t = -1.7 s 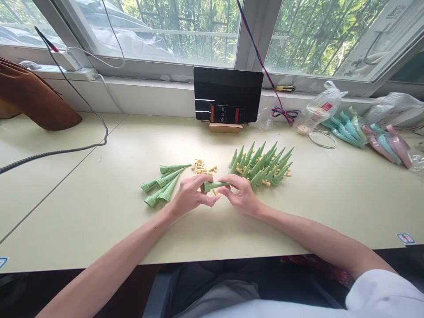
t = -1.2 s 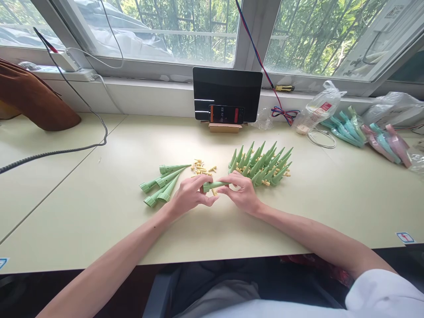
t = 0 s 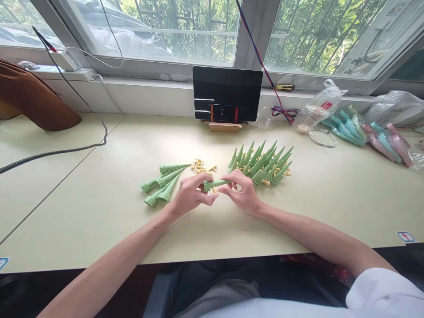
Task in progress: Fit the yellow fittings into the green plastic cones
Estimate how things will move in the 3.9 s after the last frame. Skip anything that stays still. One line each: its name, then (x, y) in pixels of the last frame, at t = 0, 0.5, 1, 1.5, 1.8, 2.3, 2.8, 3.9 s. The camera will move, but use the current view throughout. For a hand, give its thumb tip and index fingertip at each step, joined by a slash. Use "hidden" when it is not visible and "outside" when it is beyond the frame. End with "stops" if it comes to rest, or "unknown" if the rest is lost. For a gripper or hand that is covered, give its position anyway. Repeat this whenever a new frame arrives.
green plastic cone: (214, 184) (215, 181) (217, 181) (221, 186) (221, 189) (219, 190) (218, 190) (211, 181)
small yellow fitting: (214, 190) (217, 182) (220, 181) (218, 182) (215, 183) (214, 185) (214, 184) (213, 173)
left hand: (217, 194)/(212, 186) (217, 180)/(212, 182) (213, 170)/(216, 179) (213, 178)/(219, 178) (220, 188)/(222, 185) (221, 189)/(221, 189) (220, 189)/(221, 189) (213, 174)/(210, 169)
right hand: (219, 188)/(220, 183) (221, 183)/(220, 182) (221, 184)/(221, 183) (221, 188)/(223, 195) (219, 192)/(223, 200) (219, 192)/(225, 200) (219, 191)/(225, 200) (218, 187)/(218, 191)

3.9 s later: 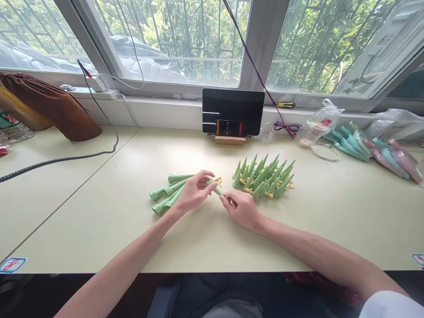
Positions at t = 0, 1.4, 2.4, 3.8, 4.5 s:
green plastic cone: (218, 191) (196, 206) (196, 206) (209, 199) (210, 200)
small yellow fitting: (219, 183) (217, 197) (217, 197) (217, 197) (219, 194)
left hand: (218, 184)/(216, 179) (188, 173)/(201, 166) (187, 167)/(191, 165) (218, 192)/(220, 189) (216, 188)/(216, 188)
right hand: (223, 197)/(223, 201) (220, 188)/(223, 199) (199, 192)/(195, 197) (228, 194)/(227, 195) (227, 194)/(224, 194)

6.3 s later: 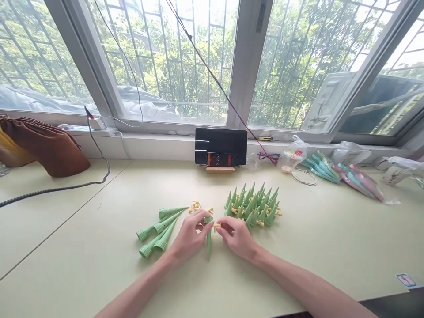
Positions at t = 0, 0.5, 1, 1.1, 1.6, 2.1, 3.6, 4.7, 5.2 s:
right hand: (218, 227)/(216, 228) (219, 226)/(219, 232) (221, 224)/(226, 236) (221, 224)/(222, 234) (219, 226)/(218, 228) (220, 223)/(225, 236) (220, 227)/(219, 227) (219, 226)/(220, 229) (221, 225)/(224, 234)

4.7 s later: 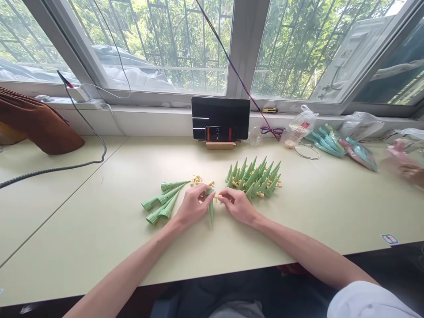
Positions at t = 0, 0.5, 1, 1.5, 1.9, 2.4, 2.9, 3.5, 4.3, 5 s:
left hand: (214, 194)/(214, 194) (215, 195)/(214, 195) (215, 194)/(215, 194) (216, 195)/(216, 191) (216, 201)/(222, 191) (217, 201)/(224, 195) stops
right hand: (218, 197)/(218, 200) (220, 196)/(222, 204) (220, 195)/(223, 206) (219, 199)/(219, 199) (219, 197)/(220, 199) (220, 196)/(220, 202) (222, 194)/(225, 206) (220, 197)/(220, 197) (222, 194)/(225, 204) (220, 195)/(221, 198)

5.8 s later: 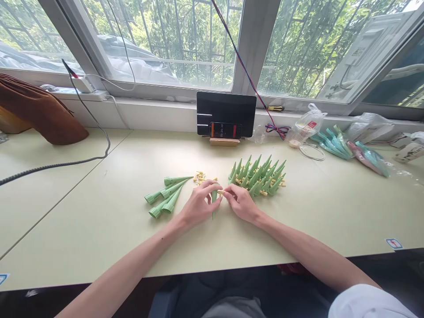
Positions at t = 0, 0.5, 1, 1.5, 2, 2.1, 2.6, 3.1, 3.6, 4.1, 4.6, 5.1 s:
green plastic cone: (214, 198) (214, 197) (216, 192) (213, 185) (220, 186) (220, 186) (233, 186) (235, 183) (234, 181) (234, 180) (236, 182) (237, 183)
small yellow fitting: (221, 192) (220, 192) (224, 190) (219, 189) (228, 188) (229, 188) (237, 188) (240, 182) (239, 182) (240, 183) (244, 191) (244, 193)
left hand: (220, 198)/(226, 191) (220, 197)/(226, 191) (214, 187)/(224, 184) (218, 189)/(220, 188) (221, 193)/(214, 198) (223, 191)/(215, 197) (232, 195)/(224, 199) (235, 191)/(229, 195) (232, 190)/(229, 194) (233, 189)/(231, 192) (233, 189)/(234, 187) (232, 191)/(233, 189)
right hand: (224, 192)/(225, 197) (224, 191)/(225, 197) (227, 188)/(228, 195) (227, 187)/(229, 195) (215, 204)/(223, 214) (213, 206)/(222, 214) (207, 235)/(219, 233) (210, 227)/(219, 229) (210, 225)/(220, 228) (210, 223)/(220, 227) stops

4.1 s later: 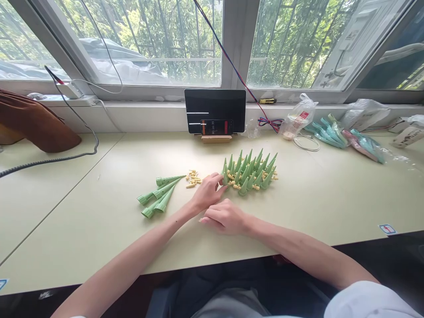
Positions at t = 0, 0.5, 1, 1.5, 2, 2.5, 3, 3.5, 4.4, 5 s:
small yellow fitting: (231, 179) (235, 187) (235, 189) (234, 188) (234, 188) hidden hidden hidden hidden hidden
green plastic cone: (168, 180) (168, 180) (168, 180) (168, 180) (168, 180) (168, 180) (165, 181) (163, 170) (186, 175) (182, 174)
left hand: (225, 186)/(223, 189) (226, 186)/(226, 184) (225, 188)/(226, 186) (216, 182)/(217, 182) (190, 172)/(191, 171) (173, 171)/(175, 171) (176, 180)/(173, 183) (171, 171)/(170, 172) (195, 177)/(192, 179) (193, 175)/(192, 182)
right hand: (202, 221)/(213, 224) (203, 221)/(214, 224) (204, 219)/(216, 224) (209, 207)/(222, 213) (211, 203)/(219, 210) (210, 200)/(217, 206) (210, 205)/(220, 208) (210, 203)/(218, 207) (209, 198)/(205, 194) (208, 197)/(209, 196)

